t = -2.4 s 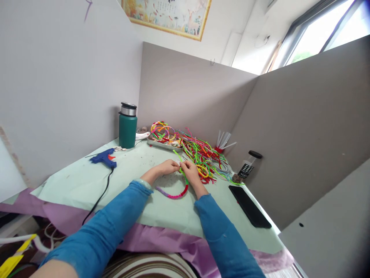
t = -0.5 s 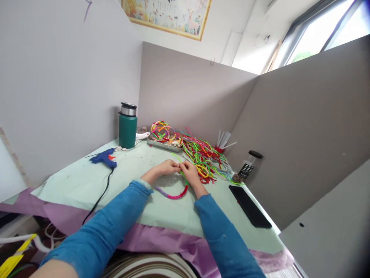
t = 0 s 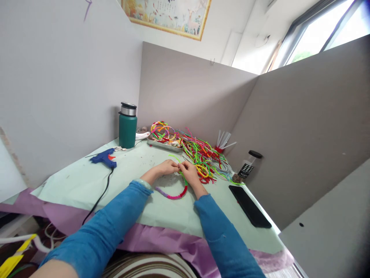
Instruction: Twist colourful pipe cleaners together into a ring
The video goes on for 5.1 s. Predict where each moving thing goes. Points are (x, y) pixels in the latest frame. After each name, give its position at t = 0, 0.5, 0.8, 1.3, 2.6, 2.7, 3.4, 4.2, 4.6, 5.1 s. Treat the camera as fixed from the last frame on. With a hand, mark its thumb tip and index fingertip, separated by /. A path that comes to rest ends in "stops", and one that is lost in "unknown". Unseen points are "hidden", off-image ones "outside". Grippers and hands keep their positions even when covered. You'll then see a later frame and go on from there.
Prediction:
lime green pipe cleaner: (179, 162) (178, 161) (177, 161) (179, 160) (174, 159) (174, 159) (174, 159) (176, 156) (170, 155) (175, 166)
left hand: (178, 170)/(174, 173) (177, 170)/(174, 172) (177, 170)/(173, 172) (179, 169)/(174, 172) (176, 166)/(176, 171) (176, 166)/(176, 171) (177, 165)/(174, 169) (179, 165)/(181, 164) stops

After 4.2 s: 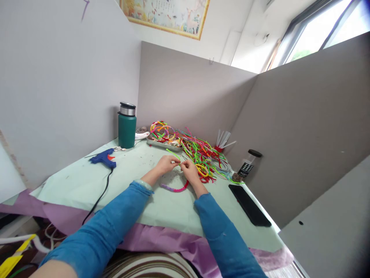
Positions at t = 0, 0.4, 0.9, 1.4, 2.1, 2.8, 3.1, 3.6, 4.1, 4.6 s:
lime green pipe cleaner: (176, 155) (169, 155) (174, 166) (175, 170) (176, 168) (174, 171) (176, 171) (177, 168) (174, 159) (173, 161)
left hand: (179, 164)/(181, 163) (179, 165)/(180, 164) (180, 164)/(179, 165) (181, 164)/(178, 167) (181, 164)/(177, 169) (177, 168)/(178, 169) (177, 167)/(178, 166) (179, 166)/(178, 166) (181, 163)/(175, 169) (182, 163)/(176, 170)

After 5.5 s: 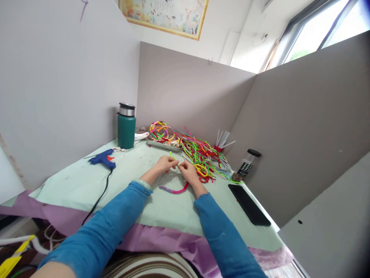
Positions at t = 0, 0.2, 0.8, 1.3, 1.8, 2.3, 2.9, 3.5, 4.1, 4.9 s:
lime green pipe cleaner: (172, 157) (172, 155) (167, 156) (175, 169) (175, 170) stops
left hand: (179, 162)/(176, 167) (179, 164)/(179, 164) (178, 167)/(180, 166) (178, 166)/(179, 166) (177, 166)/(176, 169) (178, 166)/(176, 170) (178, 166)/(175, 170) (178, 167)/(175, 171) (178, 167)/(174, 170) (176, 170)/(175, 171)

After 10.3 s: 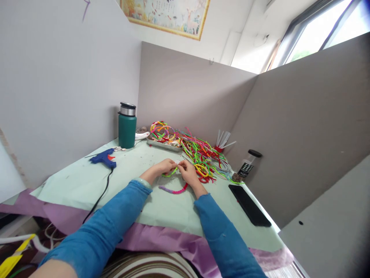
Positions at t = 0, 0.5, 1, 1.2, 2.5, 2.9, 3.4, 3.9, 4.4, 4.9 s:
lime green pipe cleaner: (172, 173) (173, 174) (174, 172) (174, 166) (175, 158) (177, 158) (183, 157) (185, 169) (187, 171) (188, 171)
left hand: (180, 166)/(174, 169) (178, 168)/(177, 169) (177, 166)/(177, 166) (179, 165)/(178, 166) (178, 165)/(175, 169) (180, 167)/(178, 171) (180, 168)/(177, 172) (183, 169)/(180, 173) (183, 168)/(184, 165) (183, 167)/(184, 167)
right hand: (179, 166)/(179, 166) (181, 166)/(179, 166) (182, 166)/(180, 166) (182, 166)/(180, 167) (181, 166)/(179, 167) (179, 165)/(178, 165) (183, 162)/(184, 164) (185, 161)/(186, 163) (182, 162)/(184, 164) (183, 161)/(183, 165)

